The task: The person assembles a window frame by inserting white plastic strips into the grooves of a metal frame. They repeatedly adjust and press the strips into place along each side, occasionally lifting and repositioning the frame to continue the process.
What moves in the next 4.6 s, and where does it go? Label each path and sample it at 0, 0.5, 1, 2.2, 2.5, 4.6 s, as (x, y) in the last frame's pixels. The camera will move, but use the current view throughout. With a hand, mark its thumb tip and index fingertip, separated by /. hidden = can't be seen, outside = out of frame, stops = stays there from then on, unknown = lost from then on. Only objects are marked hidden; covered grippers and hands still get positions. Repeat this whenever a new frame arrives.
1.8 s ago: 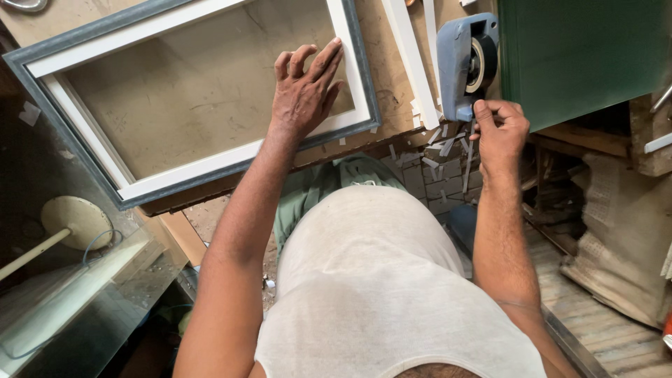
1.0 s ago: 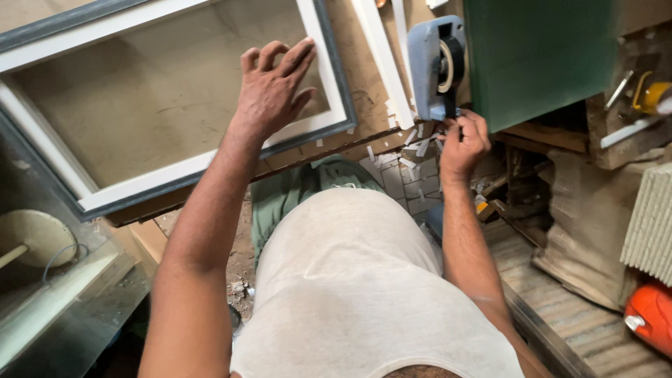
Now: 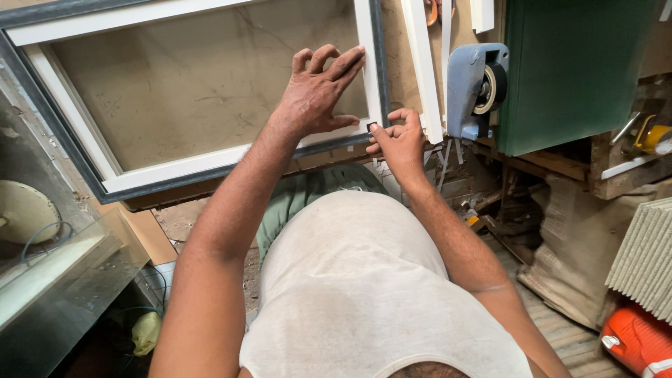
black tape piece: hidden hidden hidden (479, 138) (471, 161) hidden
left hand: (350, 127)/(358, 57) (350, 128)/(357, 57) (350, 130)/(358, 59) (356, 133)/(359, 66) (384, 102)/(368, 46) outside
right hand: (375, 126)/(391, 116) (369, 127)/(384, 113) (440, 133)/(462, 135) (479, 139)/(483, 142) (465, 162)/(474, 159) unknown

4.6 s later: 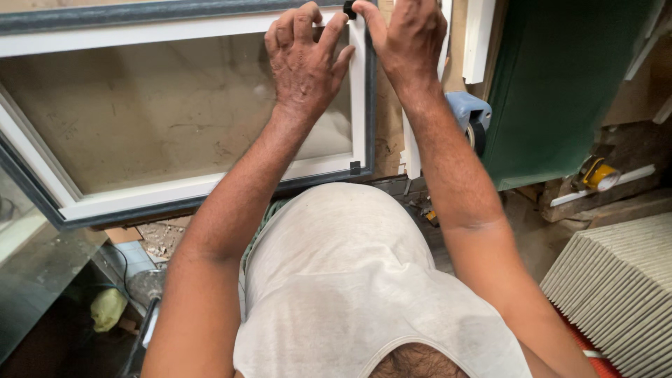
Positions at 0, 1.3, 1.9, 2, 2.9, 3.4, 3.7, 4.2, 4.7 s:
black tape piece: hidden hidden hidden hidden (450, 171) (388, 218) (334, 239) (255, 253) (132, 218)
short white plastic strip: hidden (411, 127) (333, 139) (317, 140) (190, 154) (51, 138) (20, 135) (12, 135) (5, 139)
left hand: (355, 44)/(344, 6) (411, 150)/(421, 125) (334, 164)/(342, 162) (318, 171)/(326, 161) (198, 183)/(187, 167) (57, 168)/(40, 159) (35, 173)/outside (33, 190)/(6, 155) (35, 201)/outside

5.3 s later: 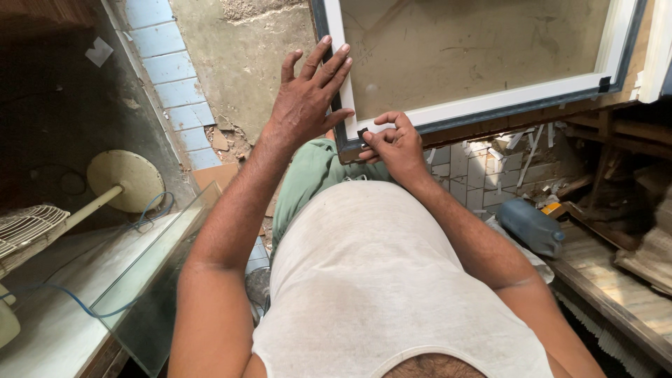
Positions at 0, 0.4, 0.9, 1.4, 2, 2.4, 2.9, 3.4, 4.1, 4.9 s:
black tape piece: hidden hidden hidden hidden hidden hidden outside outside (538, 47) outside
short white plastic strip: (339, 50) (341, 46) (338, 56) (337, 57) (357, 53) stops
left hand: (350, 114)/(348, 59) (353, 111)/(351, 53) (345, 114)/(345, 57) (348, 113)/(346, 56) (365, 116)/(340, 78) (355, 133)/(348, 126) (371, 126)/(365, 123) (366, 112)/(341, 114) (532, 51)/(527, 40) outside
right hand: (368, 133)/(376, 122) (365, 128)/(376, 123) (355, 129)/(368, 121) (367, 145)/(367, 137) (646, 73)/(667, 65) outside outside outside (527, 68)/(532, 42) outside

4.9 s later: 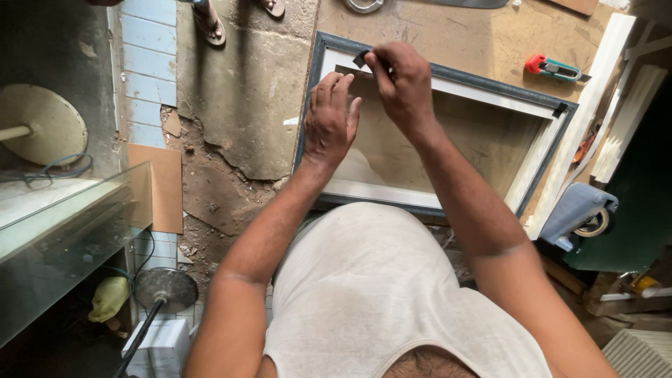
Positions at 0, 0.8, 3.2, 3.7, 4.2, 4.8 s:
black tape piece: (361, 59) (343, 51) hidden hidden (329, 55) (329, 55)
gray rectangular frame: hidden hidden hidden hidden (648, 237) (435, 148)
left hand: (359, 97)/(345, 70) (368, 94)/(340, 55) unknown
right hand: (364, 53)/(369, 54) (318, 39)/(338, 22) unknown

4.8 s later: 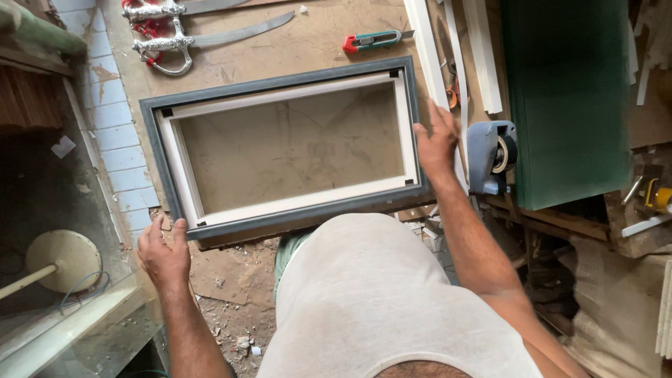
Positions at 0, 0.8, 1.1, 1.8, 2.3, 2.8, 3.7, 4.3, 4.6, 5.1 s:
glass pane: hidden hidden hidden (604, 144) (589, 134) (623, 125) (299, 151) (295, 149) stops
left hand: (183, 222)/(159, 217) (191, 240)/(181, 232) (195, 237)/(180, 236) (260, 257)/(259, 262) (328, 248)/(312, 242) (342, 222)/(338, 224) (183, 203)/(169, 186) (191, 204)/(174, 188) (194, 200)/(171, 181) (185, 224)/(170, 213)
right hand: (416, 124)/(433, 97) (424, 195)/(429, 189) (425, 195)/(431, 194) (569, 206)/(584, 210) (591, 207)/(581, 207) outside (417, 165)/(424, 143) (409, 165)/(416, 144) (408, 165)/(414, 143) (418, 182)/(428, 167)

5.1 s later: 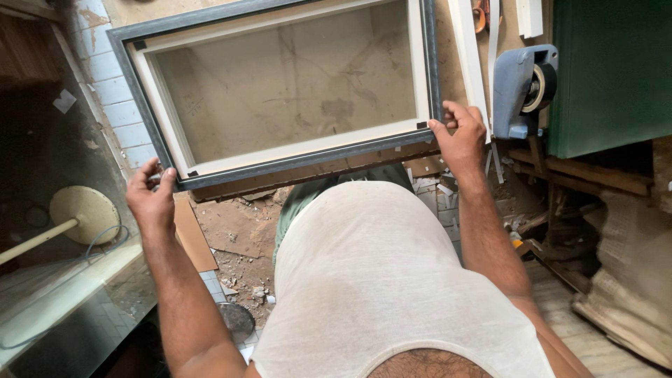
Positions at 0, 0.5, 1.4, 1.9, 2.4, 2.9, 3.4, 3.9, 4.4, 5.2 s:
long white plastic strip: hidden (466, 60) (260, 131) (311, 146) (307, 151) (306, 143) stops
long white plastic strip: hidden hidden hidden hidden hidden (471, 34) (267, 67) (276, 24) (270, 22) (269, 21)
left hand: (172, 169)/(155, 158) (174, 176)/(160, 166) (330, 182)/(328, 171) (205, 174)/(197, 166) (198, 183)/(186, 176) (191, 172)/(177, 163) (323, 131)/(320, 111) (133, 54)/(120, 46) (121, 32)/(101, 26) (90, 116)/(96, 119)
right hand: (432, 120)/(445, 100) (471, 135)/(488, 133) (405, 170)/(400, 164) (429, 122)/(435, 115) (455, 119)/(469, 113) (485, 131)/(499, 129) (370, 126)/(368, 115) outside outside outside

